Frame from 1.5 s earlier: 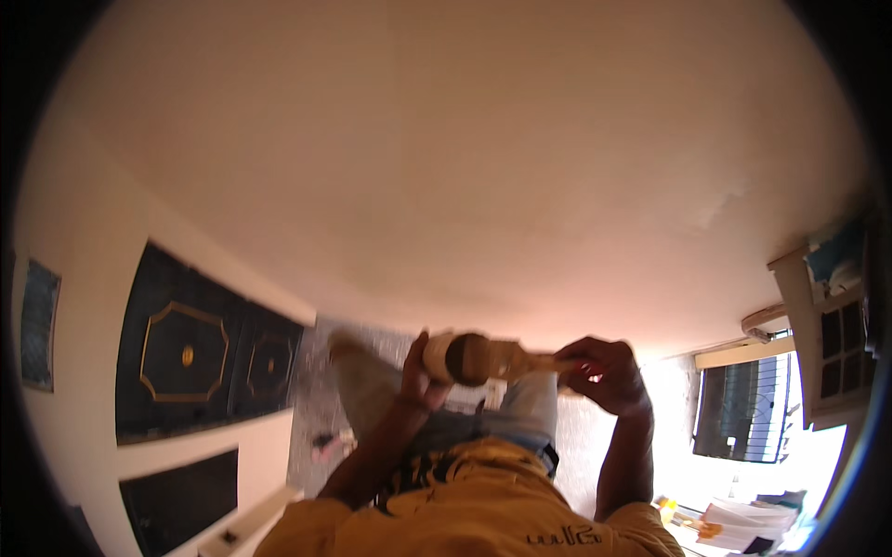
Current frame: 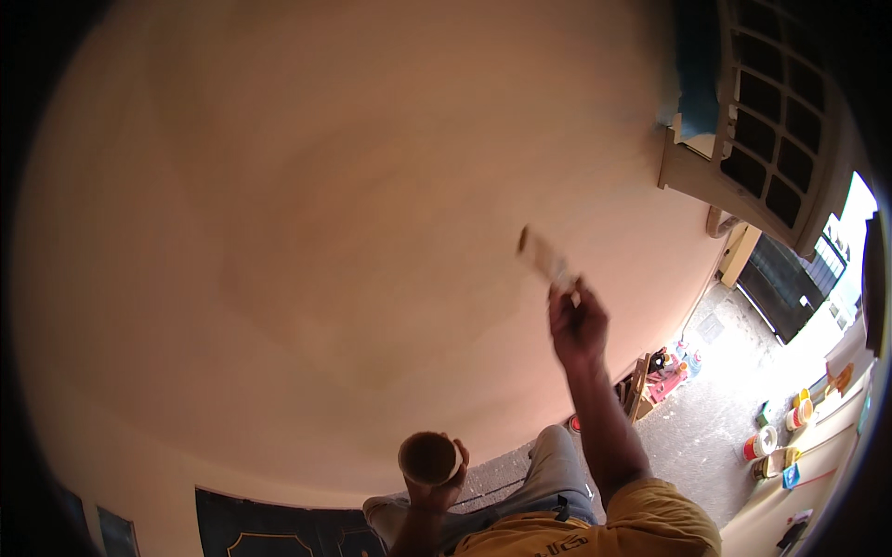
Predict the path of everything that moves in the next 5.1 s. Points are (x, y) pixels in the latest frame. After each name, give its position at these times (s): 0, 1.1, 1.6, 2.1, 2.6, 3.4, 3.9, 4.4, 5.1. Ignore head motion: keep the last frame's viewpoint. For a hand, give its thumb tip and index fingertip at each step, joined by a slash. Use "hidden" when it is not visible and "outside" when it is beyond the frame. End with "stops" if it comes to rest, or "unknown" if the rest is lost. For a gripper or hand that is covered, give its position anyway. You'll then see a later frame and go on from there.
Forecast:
paintbrush with red-tipped handle: (556, 273) (652, 194) (661, 36) (652, 151) (644, 182) (647, 208) (656, 132) (656, 154) (654, 217)
small round paint cup: (429, 460) (411, 480) (415, 483) (415, 486) (413, 485) (413, 492) (415, 491) (413, 494) (410, 496)
left hand: (408, 448)/(429, 438) (396, 475)/(418, 462) (401, 476)/(422, 464) (396, 480)/(420, 467) (393, 479)/(417, 464) (396, 485)/(420, 472) stops
right hand: (582, 283)/(580, 281) (656, 188)/(659, 189) (661, 13)/(668, 13) (661, 146)/(665, 146) (641, 179)/(647, 180) (654, 210)/(658, 212) (660, 119)/(663, 126) (661, 160)/(659, 156) (662, 221)/(663, 220)

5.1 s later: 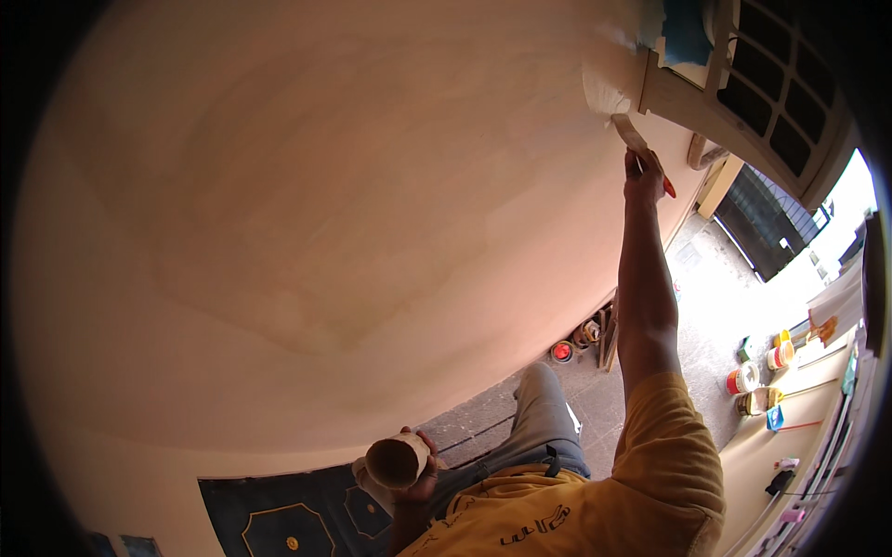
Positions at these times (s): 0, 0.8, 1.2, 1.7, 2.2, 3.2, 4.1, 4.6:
paintbrush with red-tipped handle: (637, 145) (656, 74) (622, 128) (577, 274) (437, 435) (460, 402) (434, 439) (452, 424)
small round paint cup: (396, 461) (397, 461) (395, 461) (418, 446) (439, 425) stops
left hand: (377, 453)/(403, 432) (379, 453)/(402, 431) (372, 455)/(401, 431) (388, 436)/(407, 419) (399, 414)/(425, 400) (396, 418)/(422, 401) stops
right hand: (646, 150)/(646, 148) (659, 68)/(665, 72) (626, 122)/(629, 121) (594, 277)/(591, 270) (440, 438)/(438, 431) (459, 395)/(465, 382) (438, 443)/(427, 437) (458, 425)/(453, 416)

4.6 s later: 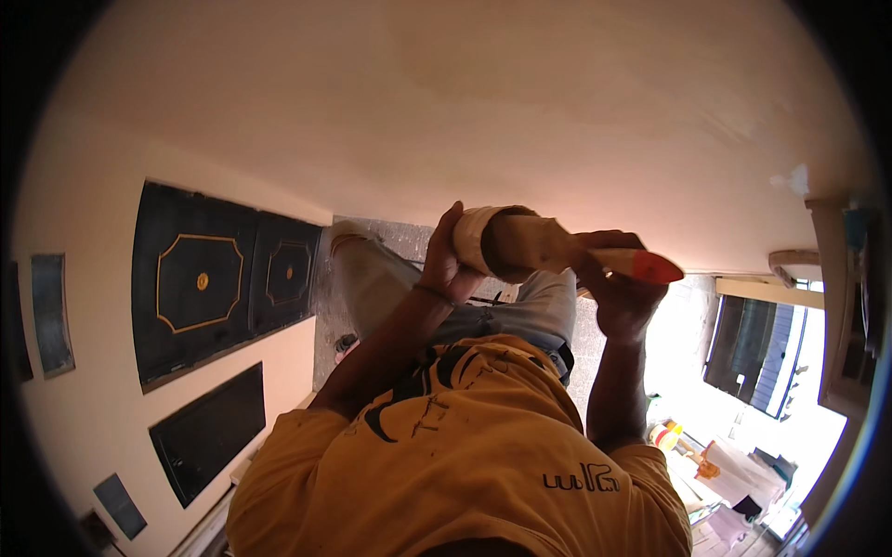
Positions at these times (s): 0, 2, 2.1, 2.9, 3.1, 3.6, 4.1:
paintbrush with red-tipped handle: (571, 252) (588, 238) (588, 237) (791, 163) (759, 170) (740, 201) (811, 188)
small round paint cup: (492, 241) (511, 224) (511, 225) (470, 241) (462, 242) (457, 239) (440, 245)
left hand: (454, 203)/(495, 207) (480, 190)/(512, 191) (482, 189)/(513, 191) (451, 215)/(496, 224) (449, 218)/(488, 224) (440, 217)/(482, 220) (427, 222)/(467, 225)
right hand: (576, 257)/(583, 245) (612, 242)/(606, 238) (615, 240)/(609, 237) (789, 176)/(788, 172) (762, 183)/(760, 178) (747, 200)/(747, 205) (811, 187)/(812, 192)

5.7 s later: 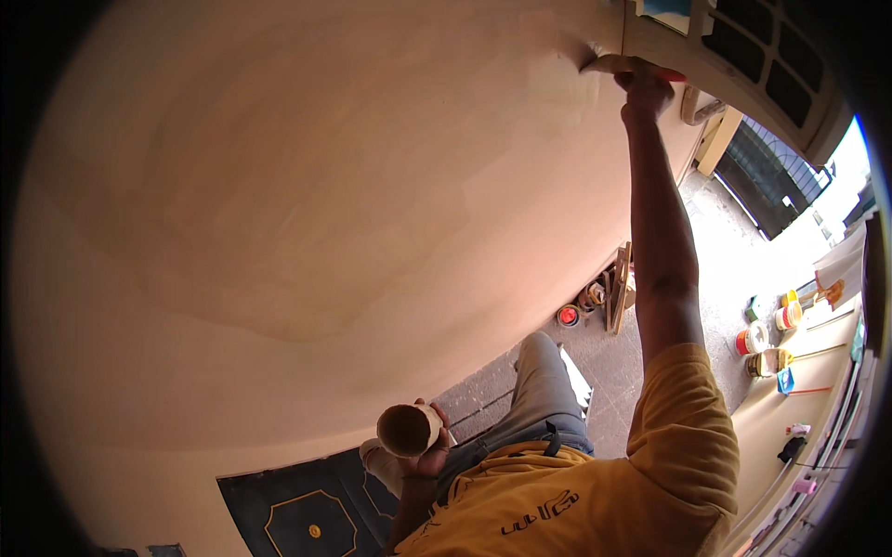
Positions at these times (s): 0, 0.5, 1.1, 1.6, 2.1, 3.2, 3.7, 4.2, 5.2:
paintbrush with red-tipped handle: (624, 65) (615, 120) (609, 93) (613, 90) (634, 52) hidden (599, 54) (587, 29) (542, 105)
right hand: (627, 60)/(633, 62) (624, 125)/(622, 122) (606, 86)/(610, 87) (617, 83)/(619, 87) (644, 52)/(646, 52) unknown

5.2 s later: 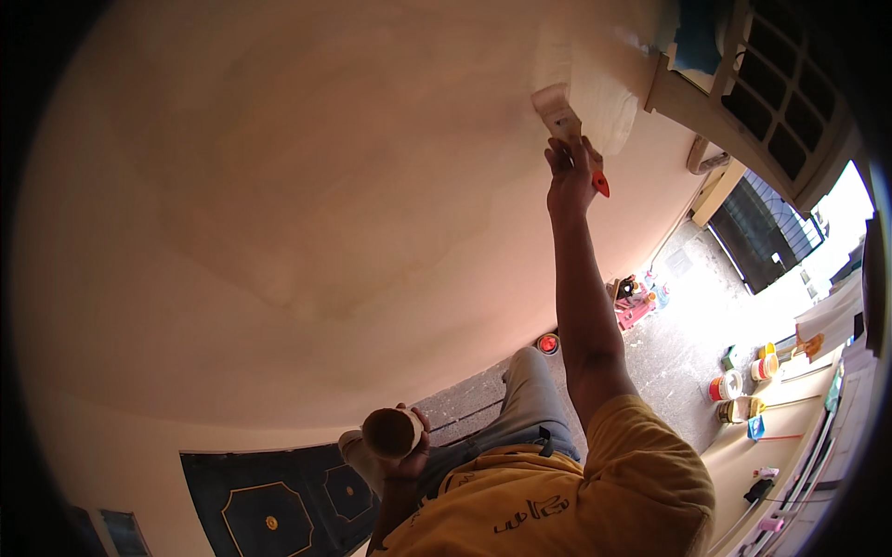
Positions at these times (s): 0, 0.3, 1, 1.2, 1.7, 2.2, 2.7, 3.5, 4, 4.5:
paintbrush with red-tipped handle: (570, 132) (582, 191) (596, 41) (624, 2) (584, 151) (606, 65) (596, 199) (589, 174) (586, 217) (576, 73)
right hand: (577, 141)/(581, 138) (586, 186)/(592, 189) (594, 24)/(603, 23) outside (592, 153)/(599, 151) (607, 57)/(610, 56) (596, 193)/(602, 195) (583, 172)/(585, 170) (588, 211)/(590, 212) (582, 63)/(584, 65)

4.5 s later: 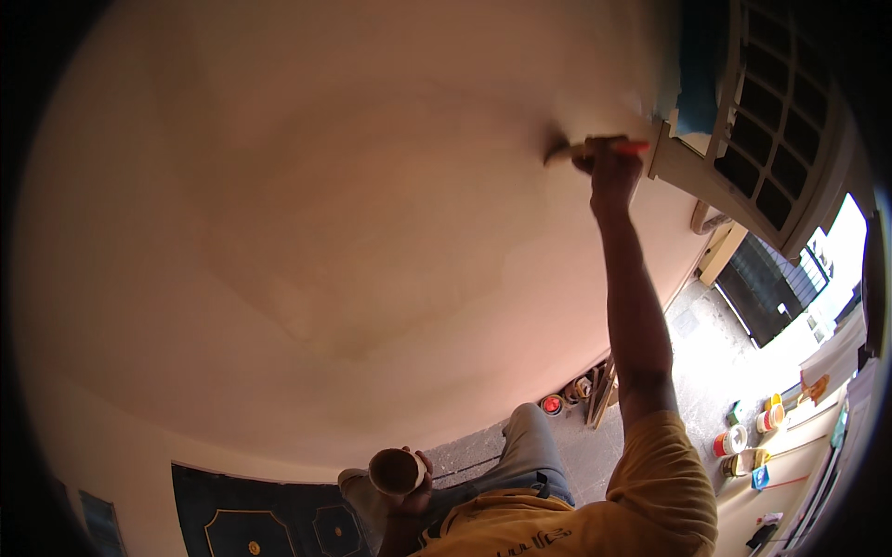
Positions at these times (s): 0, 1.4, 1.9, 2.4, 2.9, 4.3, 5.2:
paintbrush with red-tipped handle: (585, 149) outside (628, 35) (676, 26) (646, 14) (638, 59) (608, 133)
right hand: (590, 139)/(593, 141) outside (624, 47)/(620, 40) (685, 37)/(689, 25) (644, 14)/(656, 12) (629, 65)/(632, 53) (601, 148)/(602, 138)

